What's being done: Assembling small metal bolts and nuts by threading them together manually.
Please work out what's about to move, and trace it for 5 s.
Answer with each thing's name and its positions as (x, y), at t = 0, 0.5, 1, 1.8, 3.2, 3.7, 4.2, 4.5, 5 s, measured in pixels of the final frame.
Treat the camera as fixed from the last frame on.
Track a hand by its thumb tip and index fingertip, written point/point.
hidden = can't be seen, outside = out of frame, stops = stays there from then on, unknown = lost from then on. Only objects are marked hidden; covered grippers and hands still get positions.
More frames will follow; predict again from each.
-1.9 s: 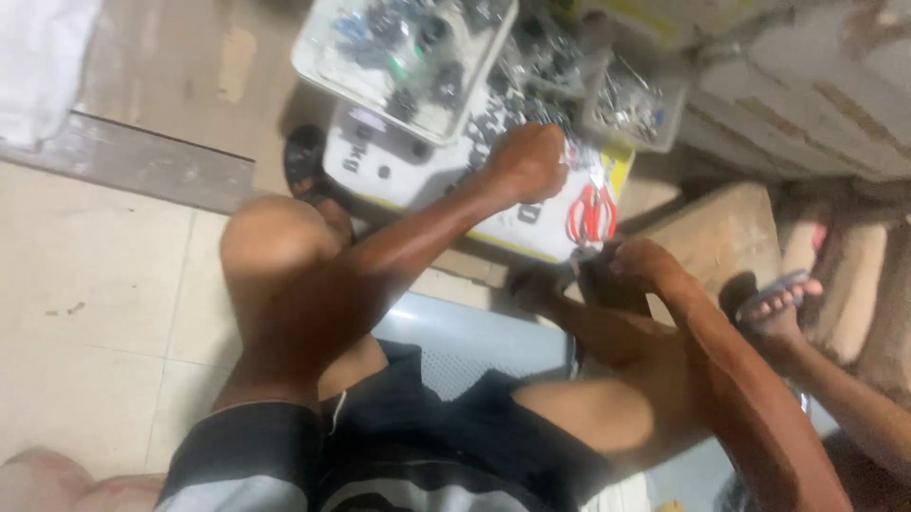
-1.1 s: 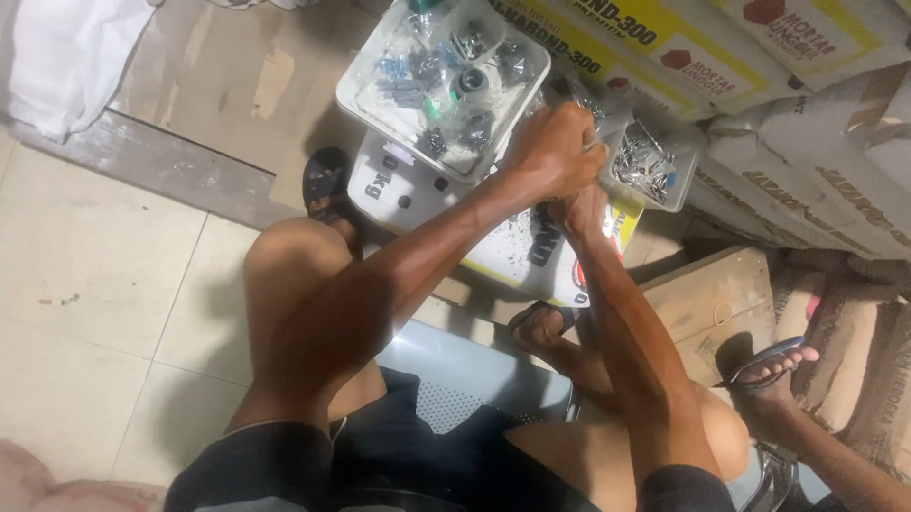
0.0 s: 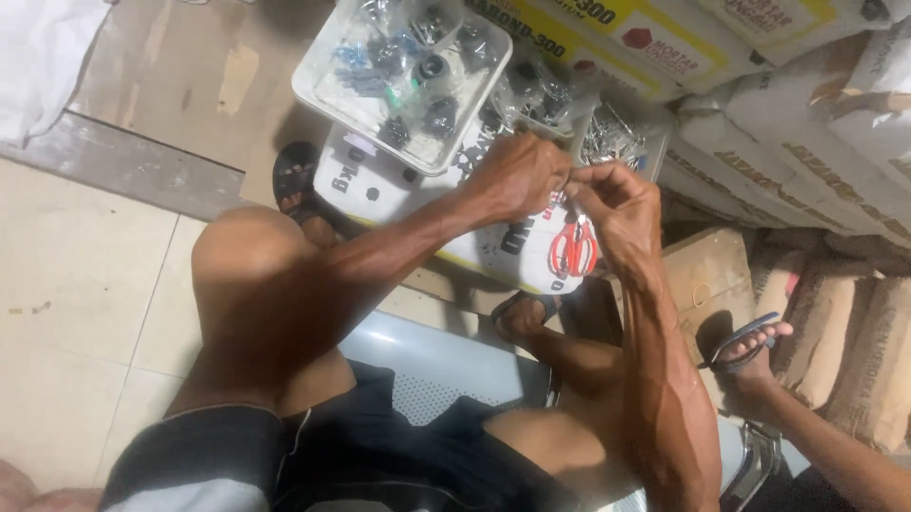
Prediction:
left hand: (554, 189)/(546, 204) (560, 155)/(558, 165) (531, 141)/(530, 143) (541, 94)/(551, 101) (547, 176)/(549, 187) (547, 151)/(557, 164) (538, 106)/(543, 108) (524, 110)/(524, 109) (487, 186)/(490, 189)
right hand: (563, 190)/(569, 174) (567, 171)/(571, 166) (551, 197)/(552, 188) (524, 179)/(537, 160) (561, 186)/(561, 176) (571, 168)/(576, 175) (558, 188)/(556, 169) (535, 166)/(535, 174) (509, 159)/(509, 152)

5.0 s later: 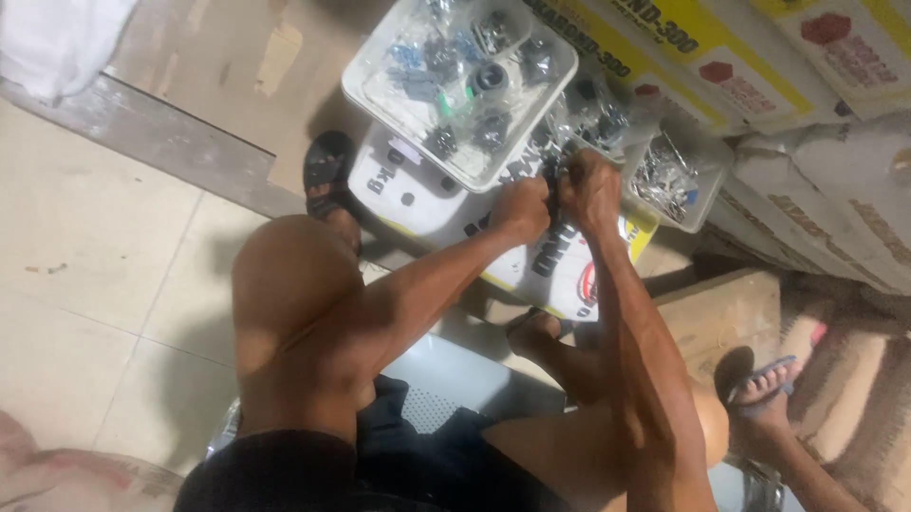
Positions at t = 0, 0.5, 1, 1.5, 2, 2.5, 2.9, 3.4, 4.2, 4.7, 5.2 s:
small silver bolt: hidden (666, 219) (638, 202) (648, 200) hidden hidden hidden hidden hidden hidden hidden
small silver bolt: hidden hidden hidden hidden hidden hidden hidden (676, 216) (644, 204) hidden hidden
left hand: (537, 203)/(539, 206) (641, 215)/(644, 225) (620, 198)/(621, 207) (634, 190)/(631, 201) (562, 191)/(558, 194) (611, 163)/(615, 170) (605, 187)/(603, 187) (626, 197)/(620, 215) (636, 194)/(641, 198) (581, 194)/(594, 182) (584, 183)/(585, 179)
right hand: (562, 176)/(563, 168) (680, 237)/(675, 214) (648, 214)/(645, 203) (646, 206)/(651, 195) (604, 221)/(600, 215) (573, 196)/(585, 183) (589, 212)/(584, 189) (680, 221)/(685, 214) (638, 213)/(646, 201) (609, 216)/(609, 211) (619, 208)/(612, 216)

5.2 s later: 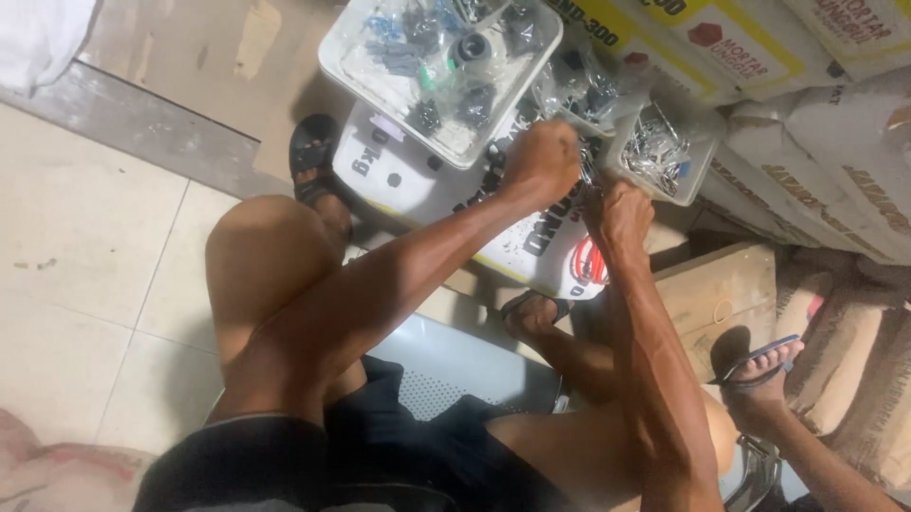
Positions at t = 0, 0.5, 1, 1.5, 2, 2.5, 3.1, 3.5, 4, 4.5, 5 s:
small silver bolt: hidden hidden (674, 185) (644, 184) (638, 172) (603, 190) (586, 131) hidden hidden hidden hidden
small silver bolt: hidden hidden hidden hidden hidden hidden hidden hidden hidden (602, 170) (663, 183)
left hand: (570, 159)/(571, 156) (612, 123)/(618, 132) (634, 190)/(636, 199) (617, 183)/(617, 191) (626, 156)/(616, 155) (587, 143)/(594, 146) (582, 140)/(597, 141) (629, 139)/(629, 152) (598, 118)/(601, 120) (580, 158)/(583, 153) (612, 165)/(604, 155)
right hand: (607, 185)/(601, 194) (583, 158)/(575, 157) (687, 195)/(687, 172) (657, 197)/(655, 184) (639, 176)/(650, 166) (615, 202)/(617, 204) (600, 177)/(584, 187) (591, 184)/(602, 204) (556, 149)/(554, 168) (600, 174)/(606, 161) (666, 186)/(678, 176)

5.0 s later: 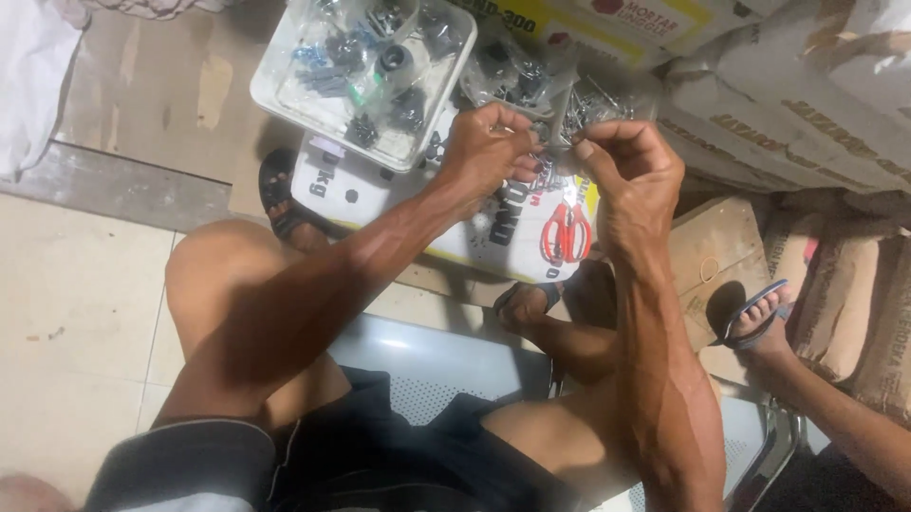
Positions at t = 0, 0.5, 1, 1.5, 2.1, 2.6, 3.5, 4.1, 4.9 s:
small silver bolt: (574, 142) (550, 135) (531, 135) (515, 141) hidden hidden hidden hidden hidden
small silver bolt: hidden hidden hidden hidden hidden hidden hidden (546, 145) (519, 138)
left hand: (530, 136)/(526, 129) (522, 135)/(520, 127) (516, 137)/(528, 131) (498, 155)/(509, 155) (507, 138)/(502, 134) (508, 149)/(507, 153) (501, 117)/(501, 108) (508, 114)/(508, 110) (508, 119)/(511, 123)
right hand: (577, 145)/(586, 133) (567, 139)/(573, 127) (541, 140)/(544, 128) (523, 163)/(518, 150) (522, 147)/(524, 147) (528, 145)/(521, 147) (536, 162)/(534, 164) (546, 160)/(550, 125) (528, 153)/(520, 136)

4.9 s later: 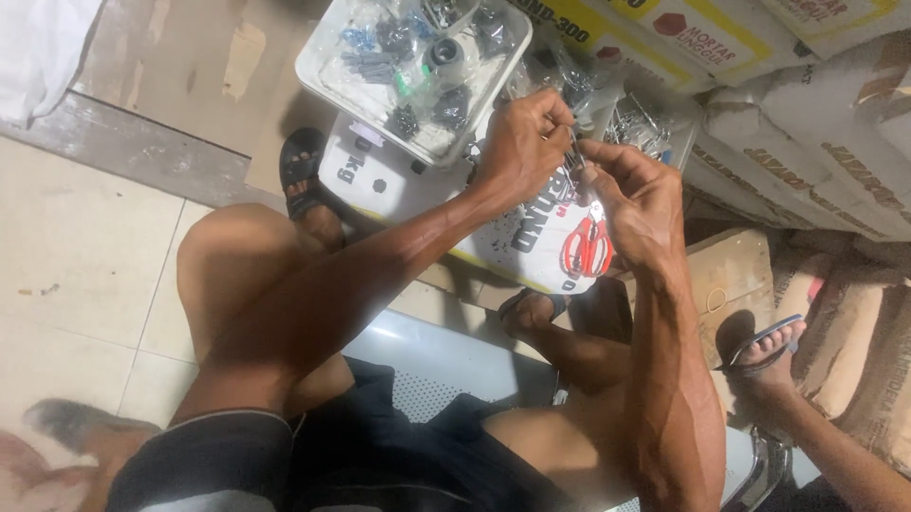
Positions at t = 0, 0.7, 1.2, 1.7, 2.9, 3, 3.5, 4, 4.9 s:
small silver bolt: hidden hidden hidden hidden (581, 171) (577, 168) (581, 164) (588, 151) hidden
left hand: (564, 129)/(569, 134) (557, 148)/(565, 157) (565, 152)/(558, 145) (523, 182)/(519, 165) (555, 153)/(570, 132) (557, 151)/(567, 124) (570, 152)/(580, 142) (584, 142)/(586, 140) (522, 172)/(525, 172)
right hand: (587, 166)/(579, 148) (570, 152)/(571, 146) (572, 181)/(579, 181) (571, 175)/(582, 179) (599, 195)/(589, 196) (595, 189)/(586, 187) (592, 185)/(581, 189) (596, 164)/(610, 147) (568, 176)/(569, 182)

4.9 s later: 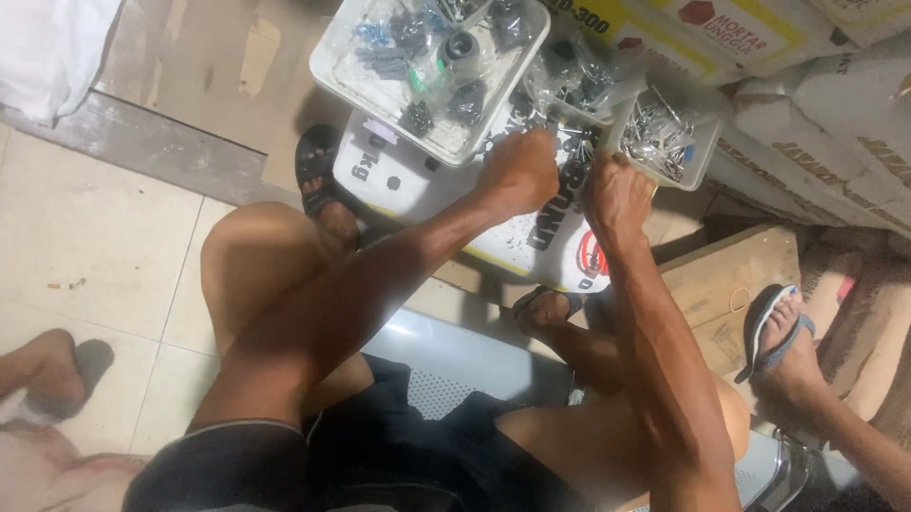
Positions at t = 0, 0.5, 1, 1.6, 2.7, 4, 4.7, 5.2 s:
left hand: (543, 166)/(546, 166) (524, 181)/(523, 175) (533, 176)/(531, 177) (592, 181)/(601, 181) (617, 140)/(622, 130) (545, 183)/(546, 177) (506, 187)/(505, 184) (520, 170)/(525, 169)
right hand: (591, 169)/(591, 175) (599, 174)/(598, 177) (600, 180)/(602, 185) (636, 186)/(629, 188) (659, 166)/(647, 164) (565, 167)/(566, 159) (591, 211)/(584, 203) (582, 207)/(581, 204)

